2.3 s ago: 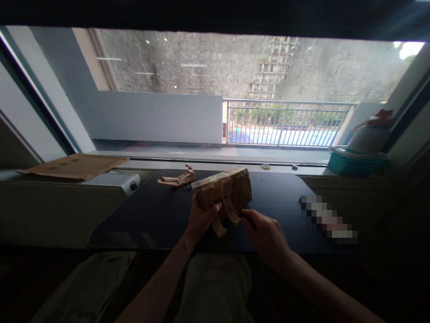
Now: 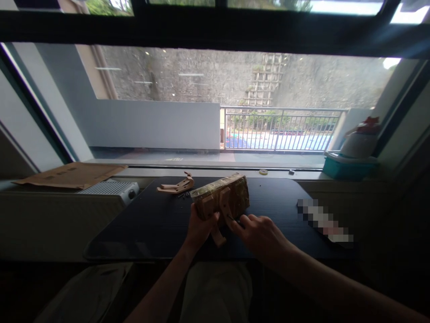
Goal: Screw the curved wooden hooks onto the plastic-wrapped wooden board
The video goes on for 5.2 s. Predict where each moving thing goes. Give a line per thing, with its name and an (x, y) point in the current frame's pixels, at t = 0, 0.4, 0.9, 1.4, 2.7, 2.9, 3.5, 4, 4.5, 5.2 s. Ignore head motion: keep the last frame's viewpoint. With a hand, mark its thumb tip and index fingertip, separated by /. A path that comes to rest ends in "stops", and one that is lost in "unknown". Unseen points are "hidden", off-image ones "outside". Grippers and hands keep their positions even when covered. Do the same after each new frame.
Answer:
right hand: (246, 230)/(233, 225) (241, 227)/(236, 219) (242, 227)/(237, 225) (247, 230)/(235, 226) (245, 227)/(235, 222) (242, 228)/(235, 223) (247, 224)/(237, 223) (247, 225)/(239, 218) (247, 221)/(244, 221) (243, 222)/(241, 221)

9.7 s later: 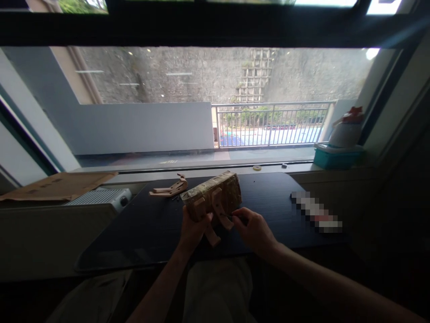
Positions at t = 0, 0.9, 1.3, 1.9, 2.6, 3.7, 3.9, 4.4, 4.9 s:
plastic-wrapped wooden board: (212, 196) (213, 198) (212, 195) (235, 215) (231, 221) (238, 221) (237, 221) (238, 225) (233, 220)
small black screwdriver: (234, 217) (232, 215) (232, 214) (262, 198) (232, 190) (233, 181) stops
curved wooden hook: (206, 222) (205, 222) (205, 219) (203, 207) (209, 202) stops
left hand: (211, 214)/(198, 206) (211, 213)/(198, 206) (211, 211)/(198, 205) (211, 198)/(214, 198) (203, 211)/(205, 196) (224, 224)/(207, 197) (221, 223)/(209, 199) (213, 225)/(197, 198) (207, 222)/(206, 204)
right hand: (234, 218)/(232, 217) (237, 223)/(232, 221) (233, 217)/(229, 220) (261, 207)/(261, 203) (230, 194)/(230, 194) (227, 184)/(228, 188) stops

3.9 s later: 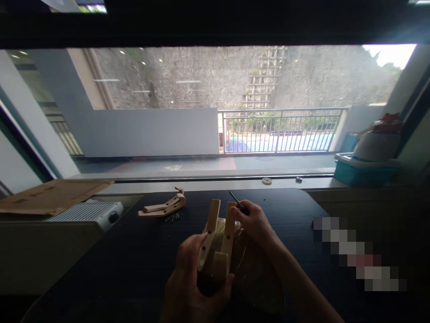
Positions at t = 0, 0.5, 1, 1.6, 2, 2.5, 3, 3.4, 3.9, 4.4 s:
plastic-wrapped wooden board: (246, 267) (246, 269) (239, 263) (245, 269) (239, 278) (237, 285) (237, 286) stops
small black screwdriver: (239, 204) (239, 205) (239, 204) (239, 205) (261, 206) (229, 235) (222, 237) (223, 238) (218, 237) (215, 239)
curved wooden hook: (209, 234) (208, 237) (209, 234) (212, 229) (214, 230) (223, 226) (216, 222) (219, 225) (215, 222) (213, 223)
left hand: (223, 271)/(207, 235) (212, 275)/(192, 230) (203, 265)/(204, 235) (211, 278)/(203, 243) (200, 263)/(210, 238) (213, 253)/(214, 235) stops
right hand: (232, 209)/(234, 213) (234, 208)/(235, 213) (233, 209)/(235, 213) (233, 210)/(235, 213) (259, 215)/(253, 206) (241, 237)/(233, 246) (230, 238)/(218, 249) (224, 239)/(228, 231) (221, 231)/(226, 230) (216, 237)/(221, 237)

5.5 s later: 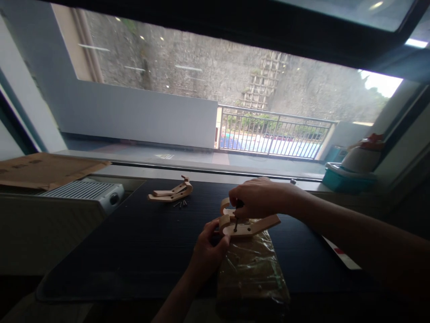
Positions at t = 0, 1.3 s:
plastic-wrapped wooden board: (251, 265) (245, 252)
small black screwdriver: (237, 217) (276, 207)
curved wooden hook: (227, 209) (239, 214)
right hand: (237, 216)/(240, 212) (270, 210)/(263, 212)

